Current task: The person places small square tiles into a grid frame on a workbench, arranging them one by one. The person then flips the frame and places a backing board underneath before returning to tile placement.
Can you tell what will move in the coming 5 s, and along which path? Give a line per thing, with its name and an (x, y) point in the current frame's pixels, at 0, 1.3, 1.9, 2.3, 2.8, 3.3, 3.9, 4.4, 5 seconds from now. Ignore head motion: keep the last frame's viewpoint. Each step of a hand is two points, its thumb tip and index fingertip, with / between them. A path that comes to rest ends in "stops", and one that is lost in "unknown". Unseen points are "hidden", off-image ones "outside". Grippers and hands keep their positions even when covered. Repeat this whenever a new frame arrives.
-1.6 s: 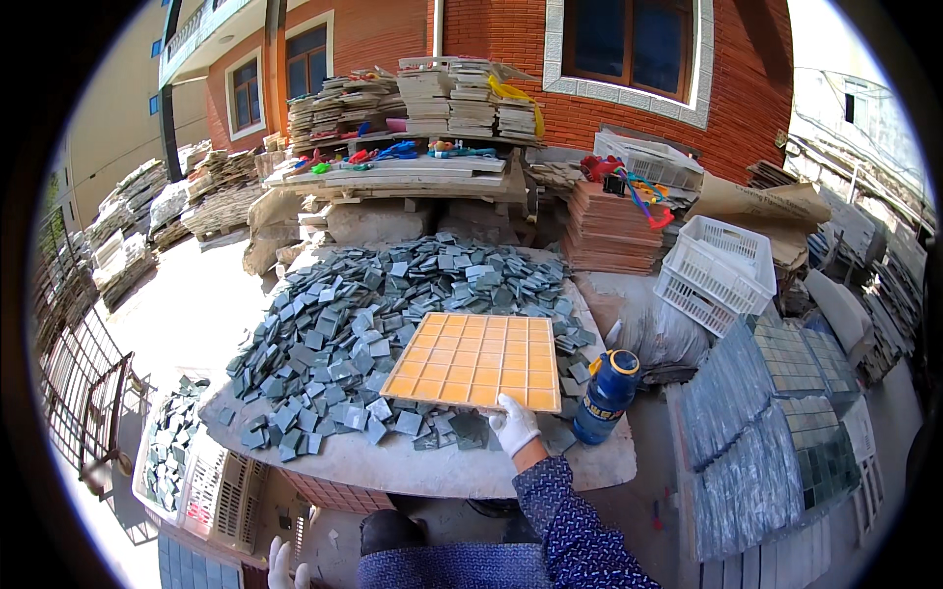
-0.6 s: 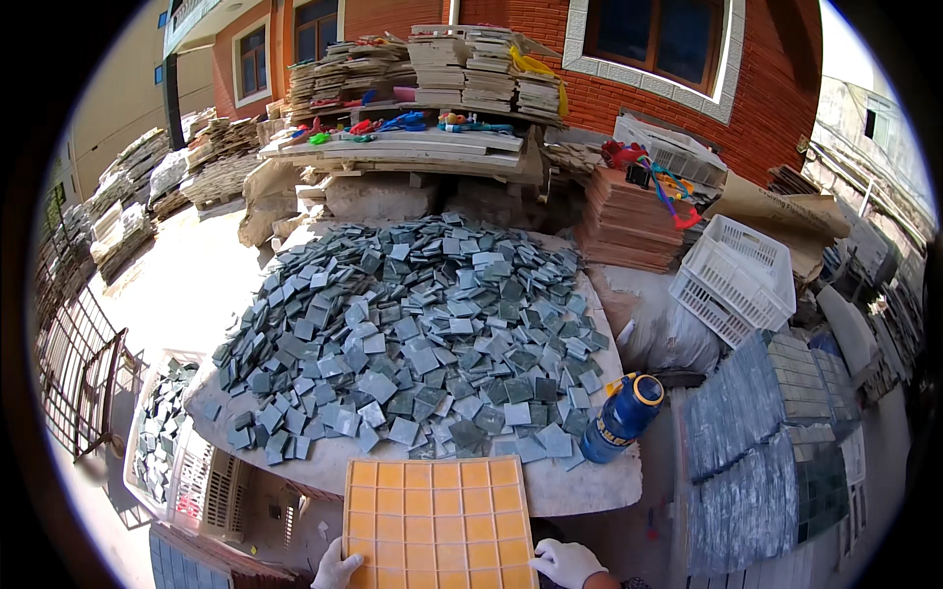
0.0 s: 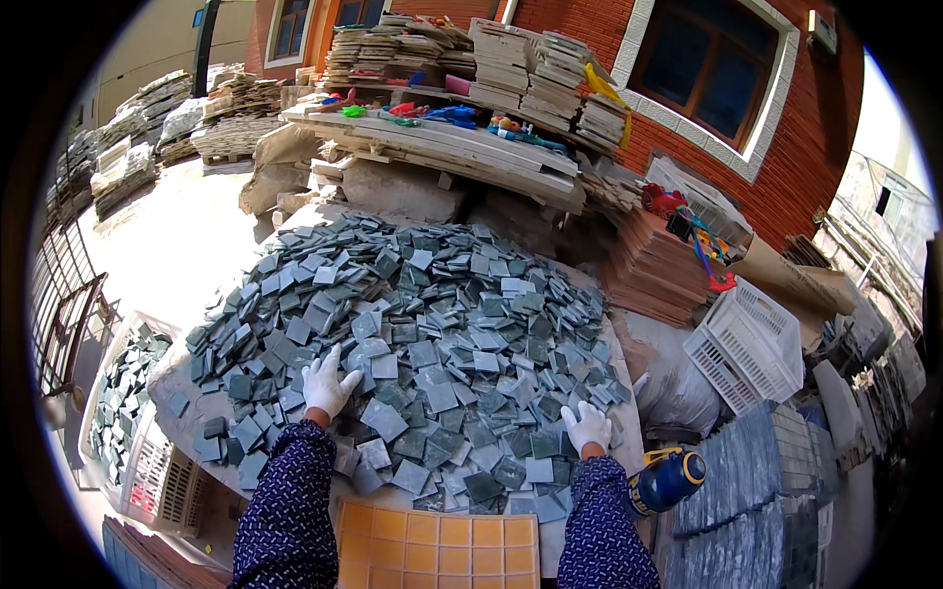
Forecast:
left hand: (359, 376)/(338, 347) (396, 376)/(397, 364) (416, 380)/(402, 353) (418, 394)/(423, 379) (431, 471)/(436, 448) outside/(415, 572) outside/(413, 586) outside outside
right hand: (560, 412)/(579, 404) (459, 372)/(462, 343) (459, 352)/(453, 331) (453, 379)/(451, 363) (441, 470)/(448, 447) outside/(475, 559) outside/(501, 586) outside/(502, 565) (491, 584)/(502, 563)

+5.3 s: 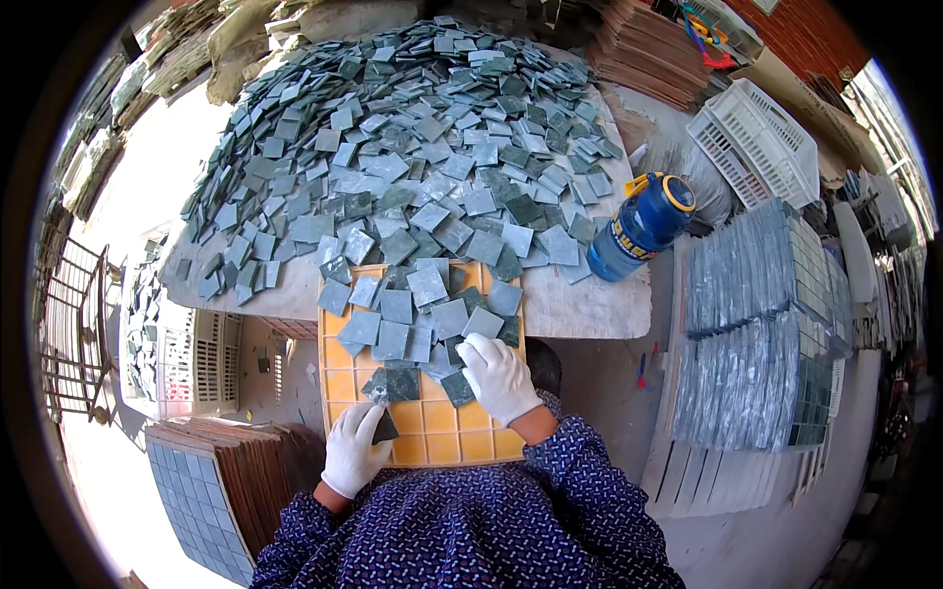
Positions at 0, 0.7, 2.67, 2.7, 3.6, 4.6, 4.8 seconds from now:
dark green square tile: (383, 427) (372, 430) (359, 444) (359, 445) (367, 444) (363, 447) (360, 454)
dark green square tile: (483, 325) hidden (497, 449) stops
left hand: (384, 440)/(381, 407) (370, 446)/(362, 413) (365, 453)/(317, 411) (378, 458)/(323, 413) (372, 448)/(351, 422) (365, 461)/(354, 433) (361, 461)/(348, 442)
right hand: (467, 367)/(463, 349) (477, 378)/(467, 367) (487, 416)/(494, 384) (484, 415)/(492, 382) (484, 408)/(496, 370) stops

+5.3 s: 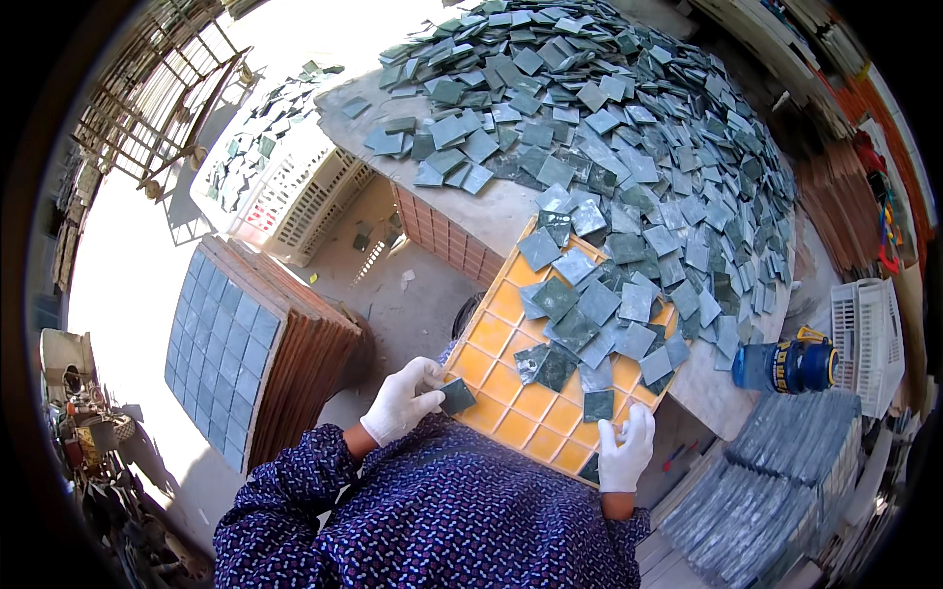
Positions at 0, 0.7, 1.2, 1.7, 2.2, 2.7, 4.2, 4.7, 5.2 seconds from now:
dark green square tile: (457, 396) (455, 400) (458, 402) (458, 399) (455, 397) (461, 393) (461, 400) (334, 269) (231, 130)
left hand: (441, 398)/(438, 380) (439, 412)/(457, 381) (441, 414)/(457, 383) (442, 411)/(459, 381) (449, 420)/(459, 375) (458, 412)/(456, 358) (462, 382)/(448, 359) (459, 410)/(462, 386) (236, 155)/(218, 138)
right hand: (602, 424)/(630, 404) (594, 426)/(610, 407) (600, 427)/(616, 410) (602, 428)/(617, 411) (612, 422)/(625, 407) (587, 417)/(599, 396) (580, 427)/(589, 410) (594, 432)/(602, 415) (610, 421)/(622, 404)

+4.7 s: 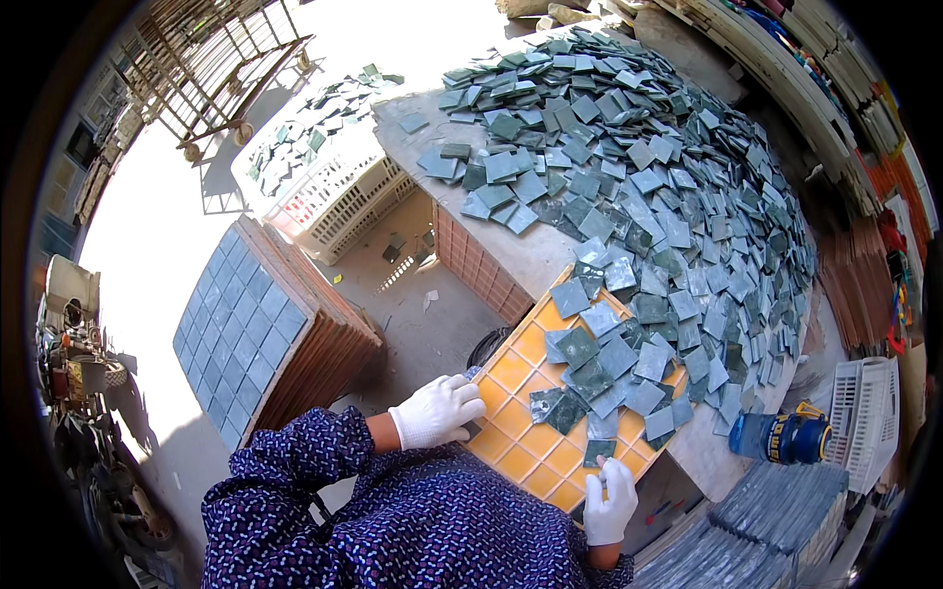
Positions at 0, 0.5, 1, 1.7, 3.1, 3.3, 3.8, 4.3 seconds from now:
dark green square tile: (373, 279) (293, 118) hidden hidden hidden hidden hidden hidden
white-speckled green tile: (545, 405) (545, 405) (544, 402) (467, 418) hidden hidden hidden (474, 426)
dark green square tile: (567, 412) (567, 412) (567, 412) (567, 412) (505, 438) (494, 442) (504, 454) (500, 447)
dark green square tile: (600, 452) (600, 452) (600, 452) (588, 470) (565, 497) stops
gray-green square tile: (603, 424) (603, 424) (603, 424) (603, 424) (598, 421) (598, 443) (557, 477) (547, 478)
gray-green square tile: hidden hidden hidden (592, 379) (592, 379) (592, 379) (592, 379) (584, 403)
left hand: (466, 435)/(473, 413) (294, 144)/(278, 122) (532, 428)/(544, 385) (445, 425)/(469, 396) (476, 444)/(499, 417) (466, 449)/(488, 424) (498, 442)/(520, 420) (562, 413)/(600, 388)
right hand: (591, 476)/(602, 462) (609, 468)/(623, 453) (567, 462)/(616, 444) (570, 481)/(600, 459) (579, 432)/(615, 412) (587, 452)/(604, 435) (564, 477)/(565, 464) (535, 490)/(550, 470)

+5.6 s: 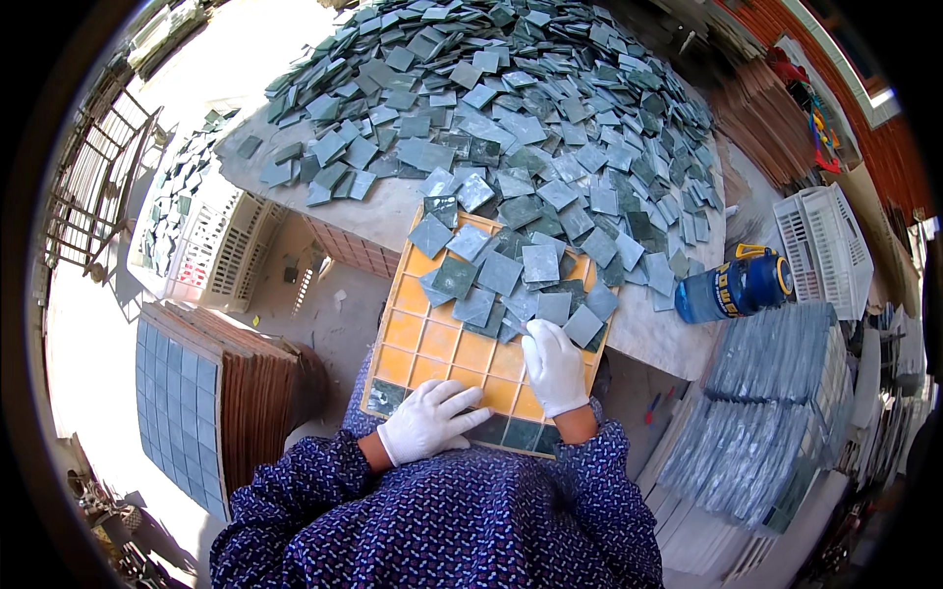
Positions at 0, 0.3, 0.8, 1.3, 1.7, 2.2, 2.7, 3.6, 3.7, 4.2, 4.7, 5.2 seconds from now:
gray-green square tile: (519, 321) (524, 371) (499, 391) stops
gray-green square tile: (473, 306) (473, 306) (475, 308) (475, 327) (442, 358) (452, 371) (467, 388) stops
dark green square tile: hidden hidden hidden (489, 315) (482, 316) (514, 370) (526, 400) stops
gray-green square tile: (584, 325) (584, 325) (584, 325) (584, 325) (584, 325) (584, 325) (584, 325) (579, 398) (581, 404) (565, 412) stops
gray-green square tile: hidden hidden hidden hidden hidden (505, 323) (505, 323) (435, 355) (419, 364) (415, 376) (425, 382) (424, 376)
left hand: (465, 445)/(487, 410) (458, 437)/(480, 414) (460, 329)/(478, 291) (475, 362)/(474, 307) (442, 353)/(448, 326) (449, 396)/(452, 355) (457, 409)/(468, 376) (429, 377)/(432, 337) (412, 387)/(414, 346) (405, 398)/(412, 361) (413, 398)/(419, 372) (411, 382)/(424, 357)
right hand: (521, 340)/(528, 323) (543, 365)/(537, 353) (496, 405)/(504, 377) (497, 396)/(509, 364) (489, 345)/(504, 303) (518, 393)/(532, 354) (524, 422)/(532, 394) (586, 394)/(583, 381) (584, 402)/(583, 388) (568, 415)/(570, 400) (565, 400)/(572, 380) (556, 402)/(563, 386)

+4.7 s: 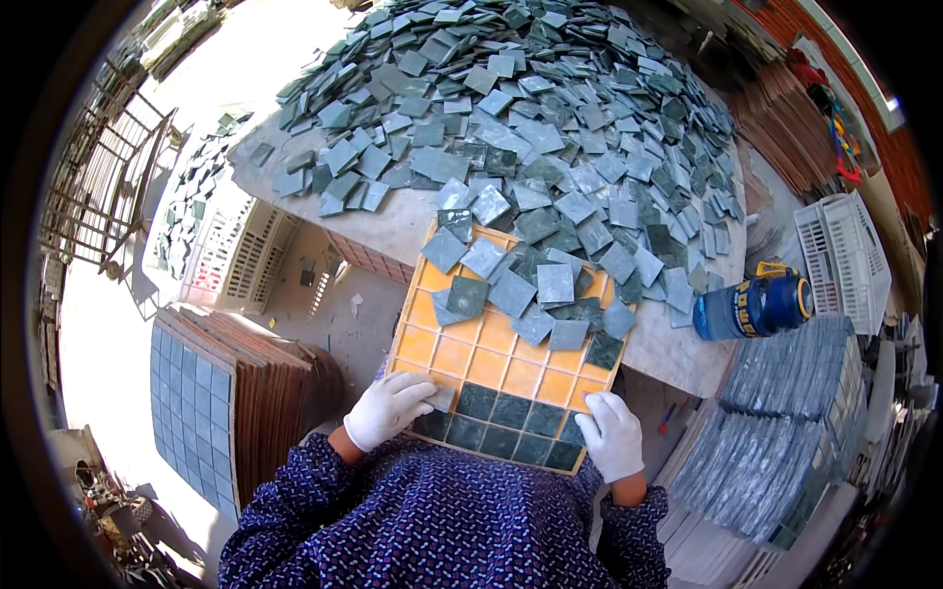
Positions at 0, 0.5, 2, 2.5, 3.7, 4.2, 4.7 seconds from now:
blue-gray square tile: (569, 334) (569, 334) (500, 379) (465, 393) hidden hidden hidden
dark green square tile: (467, 296) (467, 296) (467, 296) (467, 296) (435, 350) (423, 347) (425, 345)
blue-gray square tile: (445, 309) (445, 309) (445, 309) (445, 309) (392, 373) (405, 382) (411, 380)
left hand: (427, 410)/(434, 384) (426, 394)/(439, 369) (223, 241)/(223, 224) (428, 411)/(430, 373) (397, 391)/(395, 351) (400, 386)/(409, 368) (417, 397)/(411, 353)
right hand: (579, 417)/(587, 398) (569, 419)/(577, 403) (520, 375)/(522, 366) (466, 400)/(475, 378) (444, 370)/(447, 328) (437, 364)/(436, 330) (474, 369)/(479, 342)

